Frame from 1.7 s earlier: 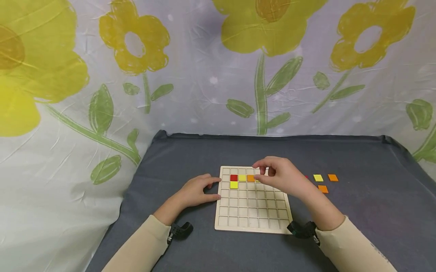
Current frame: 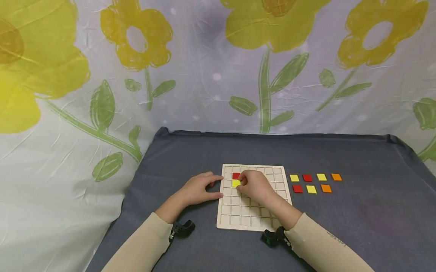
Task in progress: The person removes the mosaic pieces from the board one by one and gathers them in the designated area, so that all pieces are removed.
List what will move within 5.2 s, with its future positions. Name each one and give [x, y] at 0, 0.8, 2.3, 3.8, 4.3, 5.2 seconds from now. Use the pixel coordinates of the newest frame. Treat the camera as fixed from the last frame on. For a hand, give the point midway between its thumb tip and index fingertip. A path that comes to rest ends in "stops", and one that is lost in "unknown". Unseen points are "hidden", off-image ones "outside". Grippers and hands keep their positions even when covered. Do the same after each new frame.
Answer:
bright yellow square tile: [236, 183] [235, 182] [300, 172] [342, 189] stops
right hand: [233, 184] [233, 182] [295, 173] [335, 190] [333, 185] [288, 166]

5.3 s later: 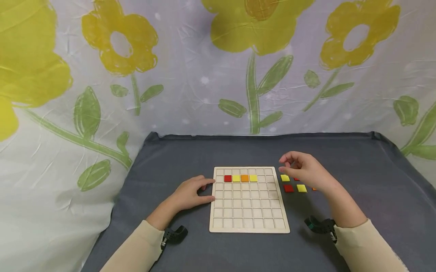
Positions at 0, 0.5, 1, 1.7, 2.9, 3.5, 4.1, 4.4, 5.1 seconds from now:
pale yellow square tile: [253, 178] [253, 178] [253, 178] [254, 178] [254, 176] [271, 176] [291, 190] [295, 199] [293, 202]
right hand: [274, 166] [256, 170] [250, 176] [249, 178] [251, 177] [267, 178] [287, 191] [290, 199] [288, 202]

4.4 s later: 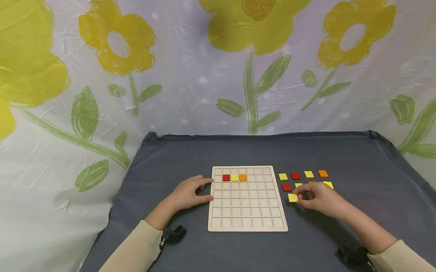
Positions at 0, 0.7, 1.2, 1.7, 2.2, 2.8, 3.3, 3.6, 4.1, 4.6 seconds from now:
right hand: [288, 198] [286, 201] [284, 189] [268, 175] [249, 168] [240, 174] [239, 177] [239, 177] [239, 178] [242, 175]

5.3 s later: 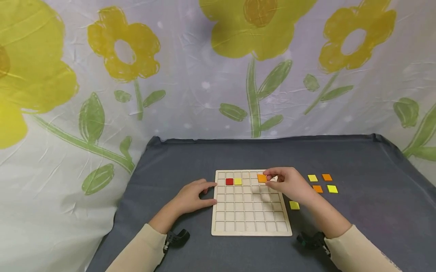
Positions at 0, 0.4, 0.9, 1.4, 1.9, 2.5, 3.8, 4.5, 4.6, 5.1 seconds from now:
orange square tile: [262, 178] [275, 180] [294, 184] [307, 196] [310, 205] stops
right hand: [258, 179] [271, 180] [289, 185] [301, 197] [306, 204] [304, 204] [265, 178] [237, 179] [235, 180] [234, 182]

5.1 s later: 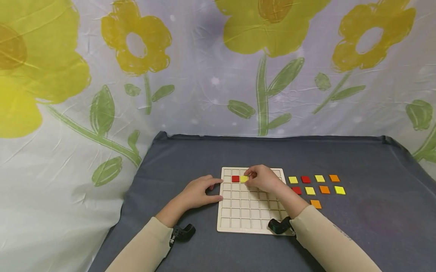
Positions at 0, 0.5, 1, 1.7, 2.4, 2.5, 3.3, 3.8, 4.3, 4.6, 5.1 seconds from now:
pale yellow square tile: [244, 179] [244, 179] [244, 178] [249, 176] [267, 176] [270, 176] [301, 183] [320, 189] [333, 200] [332, 203] [332, 203]
right hand: [239, 179] [240, 179] [239, 179] [244, 176] [261, 176] [264, 177] [295, 184] [313, 190] [326, 200] stops

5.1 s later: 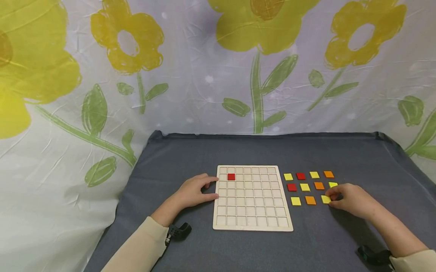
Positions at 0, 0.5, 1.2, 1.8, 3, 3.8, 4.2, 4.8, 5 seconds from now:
right hand: [321, 199] [318, 196] [290, 184] [262, 177] [228, 176] [228, 177] [228, 177] [229, 174] [232, 172]

